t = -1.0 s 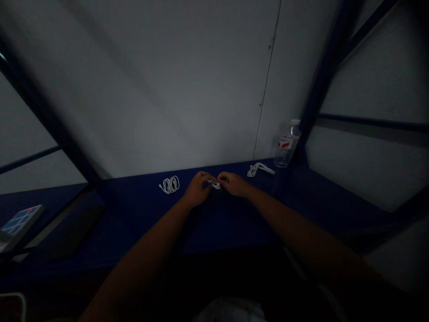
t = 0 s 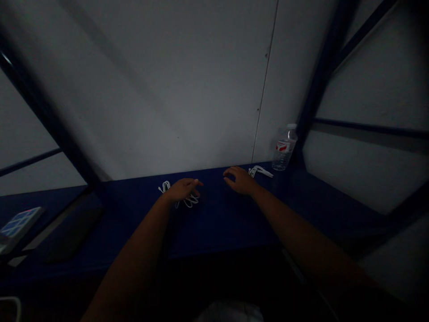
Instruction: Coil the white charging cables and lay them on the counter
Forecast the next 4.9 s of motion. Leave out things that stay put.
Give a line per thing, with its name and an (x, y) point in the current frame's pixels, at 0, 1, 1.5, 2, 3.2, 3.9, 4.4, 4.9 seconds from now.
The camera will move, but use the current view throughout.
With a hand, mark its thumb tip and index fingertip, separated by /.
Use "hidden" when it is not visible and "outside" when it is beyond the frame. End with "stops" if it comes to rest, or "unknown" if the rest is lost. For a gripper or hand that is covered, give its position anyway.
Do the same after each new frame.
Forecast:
white charging cable: (189, 199) (214, 213) (215, 204) (216, 192) (207, 188) (209, 186) stops
left hand: (197, 178)/(200, 184) (203, 212)/(205, 207) (209, 206)/(207, 197) (206, 191)/(200, 187) (183, 168)/(184, 169) (193, 172)/(193, 171) (201, 178)/(201, 180) (203, 180)/(200, 184)
right hand: (226, 179)/(224, 176) (218, 211)/(216, 211) (223, 203)/(219, 203) (223, 191)/(221, 190) (229, 175)/(230, 175) (229, 170)/(229, 172) (221, 176)/(222, 177) (220, 177)/(223, 178)

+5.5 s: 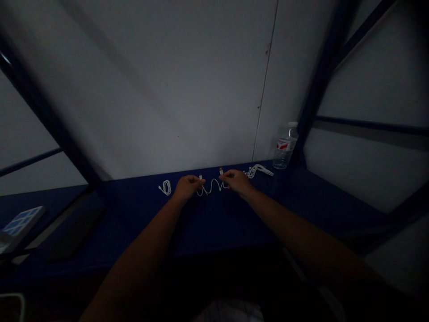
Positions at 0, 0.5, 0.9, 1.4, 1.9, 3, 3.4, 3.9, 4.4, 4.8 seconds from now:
white charging cable: (211, 185) (211, 186) (210, 186) (207, 186) (208, 187) (211, 188) (210, 192) (211, 189) (213, 188) (216, 194)
left hand: (205, 180)/(202, 184) (204, 178)/(204, 183) (199, 174)/(199, 175) (191, 169)/(194, 172) (186, 167)/(190, 169) (191, 185)/(189, 186) (198, 182)/(199, 183) (208, 182)/(212, 184) (212, 187)/(205, 176) (216, 205)/(216, 188)
right hand: (219, 177)/(222, 178) (218, 177)/(221, 178) (224, 170)/(223, 173) (231, 163)/(228, 165) (236, 161)/(232, 162) (235, 165)/(234, 167) (223, 185)/(227, 187) (207, 191)/(214, 193) (217, 192)/(214, 189) (218, 194)/(213, 190)

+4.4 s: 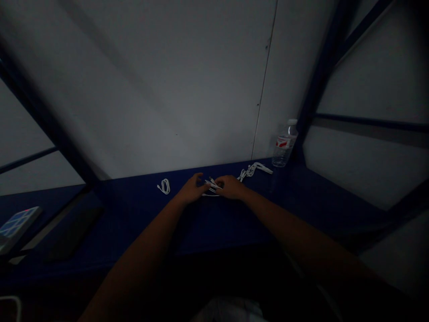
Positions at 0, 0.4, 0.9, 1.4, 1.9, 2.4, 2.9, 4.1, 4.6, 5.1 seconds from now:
left hand: (211, 185)/(204, 175) (215, 203)/(215, 186) (210, 199)/(211, 196) (214, 195)/(215, 194) (223, 204)/(222, 203) (222, 199)/(221, 193) (221, 199)/(221, 198) (223, 202)/(220, 201) (224, 203)/(218, 200) (221, 200)/(219, 194)
right hand: (216, 191)/(213, 188) (217, 192)/(212, 188) (217, 197)/(211, 193) (213, 190)/(207, 184) (210, 190)/(210, 190) (211, 189)/(204, 187) (212, 182)/(216, 188) (211, 191)/(214, 187) (213, 189)/(218, 190) (210, 182)/(211, 184)

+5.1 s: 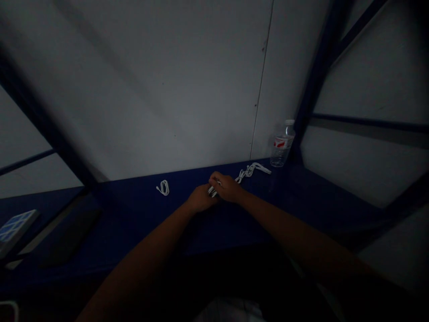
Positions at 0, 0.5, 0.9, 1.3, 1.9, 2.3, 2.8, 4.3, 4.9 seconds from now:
white charging cable: (213, 190) (212, 197) (216, 186) (219, 184) (213, 180) (211, 182) (210, 182) (204, 179) (207, 181)
left hand: (220, 201)/(219, 195) (219, 207)/(219, 208) (221, 191)/(223, 188) (219, 189)/(217, 194) (214, 186)/(211, 192) (212, 186)/(210, 191) (211, 186)/(210, 191) (207, 180)/(205, 188) (206, 181)/(206, 191)
right hand: (209, 183)/(210, 185) (207, 191)/(213, 194) (212, 176)/(220, 185) (223, 173)/(225, 175) (271, 192)/(277, 196) (273, 182)/(272, 183) (269, 188)/(270, 190) (207, 182)/(206, 183) (207, 191)/(203, 180)

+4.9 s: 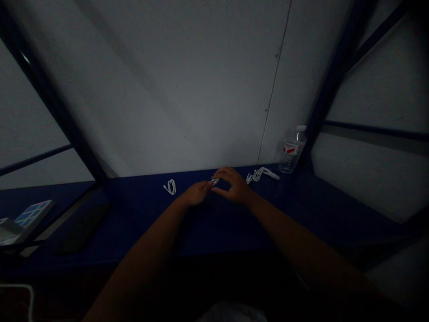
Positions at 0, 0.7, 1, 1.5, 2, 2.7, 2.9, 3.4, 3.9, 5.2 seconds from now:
white charging cable: (214, 182) (219, 190) (215, 187) (217, 186) (216, 184) (205, 190) (203, 191) (203, 190) (205, 196) (206, 198)
left hand: (213, 182)/(212, 192) (216, 189)/(213, 200) (213, 182)/(212, 194) (222, 188)/(222, 195) (221, 185)/(219, 192) (208, 177)/(209, 187) (208, 179)/(208, 188) (207, 178)/(208, 188) (212, 182)/(211, 193) (213, 186)/(212, 195)
right hand: (214, 192)/(211, 180) (218, 200)/(214, 188) (216, 197)/(214, 192) (217, 197)/(215, 193) (217, 197)/(217, 195) (216, 192)/(212, 179) (216, 190)/(211, 184) (216, 188)/(215, 188) (213, 194)/(210, 194) (216, 191)/(210, 191)

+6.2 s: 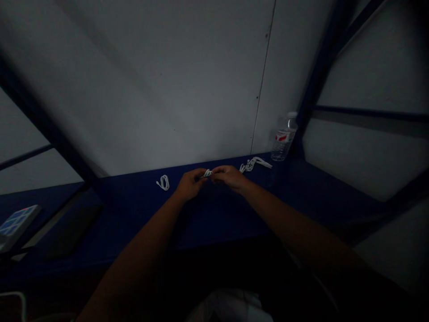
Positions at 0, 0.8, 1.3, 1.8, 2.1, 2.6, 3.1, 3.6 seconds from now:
white charging cable: (207, 174) (207, 177) (204, 177) (206, 179) (208, 180) (226, 173) stops
white charging cable: (164, 182) (164, 182) (164, 182) (164, 182) (164, 182) (164, 182) (172, 184) (188, 183)
left hand: (208, 180)/(211, 173) (206, 181)/(211, 179) (204, 181)/(209, 180) (208, 183)/(210, 180) (209, 184)/(213, 179) (201, 183)/(199, 179) (174, 178)/(174, 178) (185, 189)/(186, 182)
right hand: (210, 177)/(210, 175) (209, 178)/(211, 181) (208, 181)/(210, 182) (209, 182)/(210, 183) (211, 177)/(211, 177) (229, 170)/(227, 170) (212, 178)/(208, 177) (205, 189)/(201, 187)

